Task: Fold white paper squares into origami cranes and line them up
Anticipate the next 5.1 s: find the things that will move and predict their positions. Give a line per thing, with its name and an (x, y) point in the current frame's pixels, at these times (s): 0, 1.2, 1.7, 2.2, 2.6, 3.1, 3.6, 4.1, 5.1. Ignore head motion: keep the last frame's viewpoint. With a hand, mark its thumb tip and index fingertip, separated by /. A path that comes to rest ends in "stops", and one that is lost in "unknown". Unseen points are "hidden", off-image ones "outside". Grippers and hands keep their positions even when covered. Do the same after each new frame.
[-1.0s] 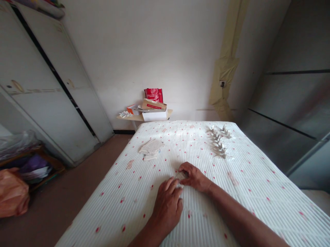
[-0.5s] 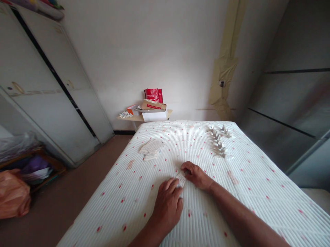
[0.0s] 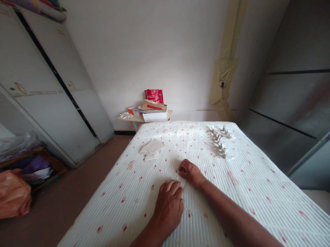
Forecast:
white folded origami paper: (180, 179) (181, 179) (180, 181) (178, 182) (178, 180) (181, 179) (182, 179) (179, 175) (181, 170)
left hand: (180, 200)/(185, 193) (179, 200)/(186, 192) (179, 202)/(186, 193) (179, 203)/(184, 191) (179, 203)/(184, 192) (179, 199)/(184, 194) (179, 181)/(181, 174) (176, 176)/(178, 174) (180, 170)/(180, 169)
right hand: (181, 173)/(179, 173) (187, 175)/(180, 173) (182, 173)/(179, 175) (178, 182)/(177, 174) (180, 180)/(179, 174) (190, 172)/(184, 168) (194, 170)/(188, 167) (192, 168)/(188, 165) (183, 169)/(184, 162)

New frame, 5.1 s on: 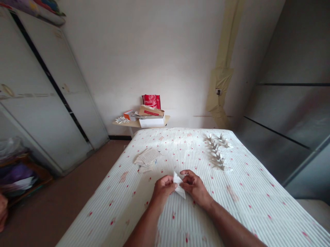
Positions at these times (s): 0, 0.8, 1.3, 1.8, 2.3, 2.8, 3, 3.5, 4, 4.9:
left hand: (177, 185)/(177, 183) (173, 180)/(170, 177) (171, 181)/(173, 180) (175, 190)/(177, 180) (175, 182)/(176, 183) (175, 183)/(177, 183) (176, 184)/(178, 181) (174, 189)/(178, 181) (176, 188)/(178, 177) (178, 186)/(177, 176)
right hand: (180, 183)/(181, 175) (179, 194)/(177, 179) (180, 188)/(179, 178) (180, 188)/(179, 180) (179, 184)/(179, 185) (179, 184)/(179, 187) (180, 184)/(180, 186) (179, 186)/(181, 186) (179, 184)/(182, 188) (179, 186)/(181, 189)

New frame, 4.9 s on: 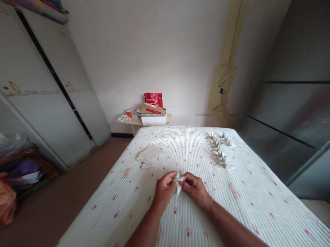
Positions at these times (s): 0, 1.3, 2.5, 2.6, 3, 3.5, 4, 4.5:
left hand: (180, 182)/(179, 173) (178, 185)/(177, 168) (177, 187)/(178, 187) (177, 188)/(179, 188) (179, 181)/(175, 173) (179, 187)/(177, 173) (180, 186)/(178, 175) (178, 186)/(179, 180)
right hand: (181, 182)/(183, 185) (180, 183)/(179, 185) (182, 181)/(185, 169) (182, 182)/(185, 170) (184, 181)/(186, 170) (183, 182)/(185, 171) (184, 179)/(185, 174) (184, 180)/(185, 175)

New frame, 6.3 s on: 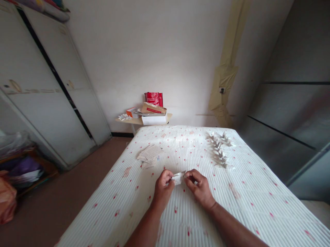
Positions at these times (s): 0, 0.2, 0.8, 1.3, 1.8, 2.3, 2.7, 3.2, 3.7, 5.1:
left hand: (174, 181)/(173, 179) (176, 182)/(173, 178) (178, 181)/(178, 183) (179, 181)/(180, 184) (178, 181)/(179, 183) (179, 180)/(179, 183) (177, 180)/(178, 184) (176, 177)/(178, 180) (176, 177)/(177, 181) (177, 178)/(175, 186)
right hand: (187, 178)/(187, 179) (184, 181)/(182, 177) (185, 181)/(182, 183) (184, 181)/(182, 183) (183, 181)/(182, 183) (183, 181)/(180, 181) (184, 182)/(178, 181) (183, 182)/(175, 178) (184, 183)/(175, 179) (180, 180)/(183, 187)

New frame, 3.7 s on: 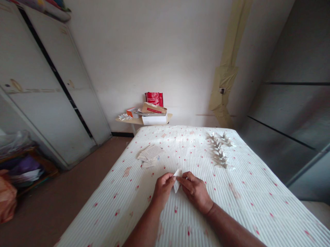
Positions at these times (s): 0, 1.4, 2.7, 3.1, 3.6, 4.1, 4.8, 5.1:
left hand: (176, 177)/(177, 181) (177, 178)/(176, 185) (178, 177)/(178, 183) (180, 184)/(181, 182) (178, 180)/(178, 185) (179, 180)/(177, 186) (178, 183)/(179, 175) (176, 182)/(177, 181)
right hand: (184, 183)/(175, 178) (180, 180)/(183, 187) (185, 178)/(182, 175) (184, 176)/(186, 168) (181, 183)/(180, 180) (182, 180)/(183, 177) (184, 179)/(187, 175) (185, 181)/(186, 180)

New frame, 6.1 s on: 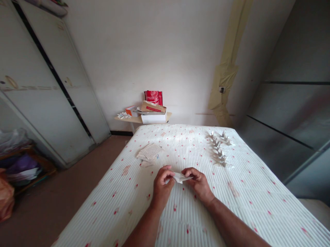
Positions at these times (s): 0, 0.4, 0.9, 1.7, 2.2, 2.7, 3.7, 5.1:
white folded origami paper: (180, 177) (179, 176) (179, 177) (179, 178) (179, 177) (179, 178) (180, 179) (183, 185)
left hand: (172, 179)/(174, 177) (174, 176)/(173, 169) (174, 179)/(173, 168) (175, 180)/(174, 167) (173, 181)/(171, 165) (174, 181)/(171, 165) (178, 180)/(178, 176) (176, 188)/(183, 188)
right hand: (185, 180)/(186, 179) (189, 182)/(185, 180) (188, 174)/(186, 173) (183, 178)/(185, 179) (183, 178)/(186, 179) (183, 179)/(185, 178) (180, 179)/(182, 183) (192, 180)/(187, 176)

